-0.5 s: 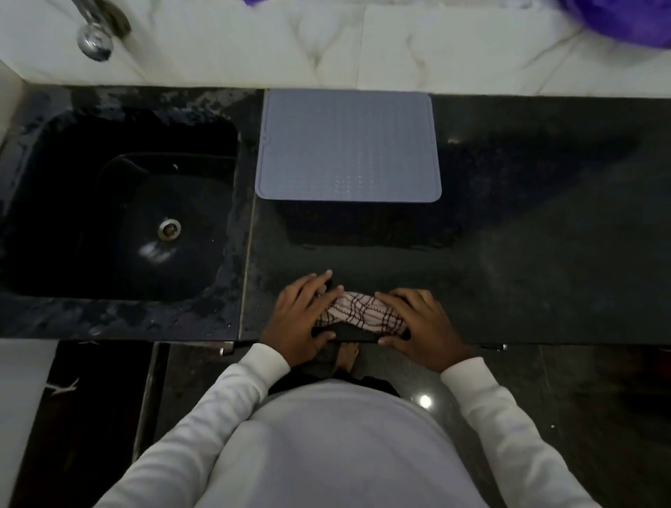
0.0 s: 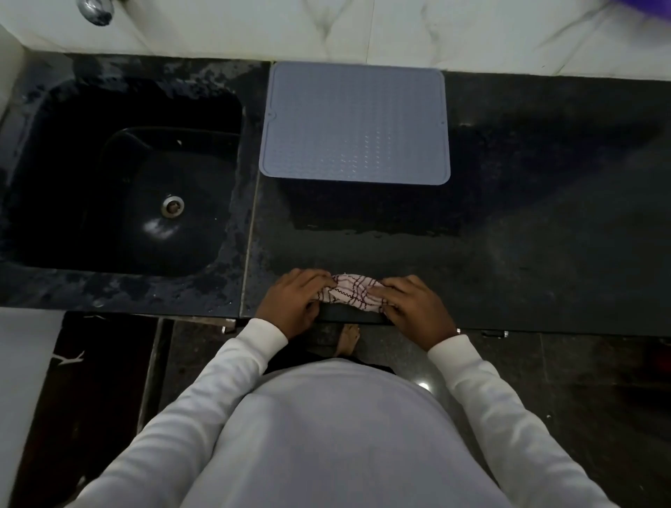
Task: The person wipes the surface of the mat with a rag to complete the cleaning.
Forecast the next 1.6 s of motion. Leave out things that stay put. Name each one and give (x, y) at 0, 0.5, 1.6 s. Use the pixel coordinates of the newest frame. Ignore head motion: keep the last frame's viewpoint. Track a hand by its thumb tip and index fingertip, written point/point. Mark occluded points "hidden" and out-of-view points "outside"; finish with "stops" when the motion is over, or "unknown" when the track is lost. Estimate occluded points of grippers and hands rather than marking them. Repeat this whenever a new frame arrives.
pink plaid rag: (352, 291) (271, 230) outside
left hand: (312, 305)/(332, 283) (234, 266)/(241, 235) outside
right hand: (389, 309)/(373, 288) (313, 232)/(290, 218) outside

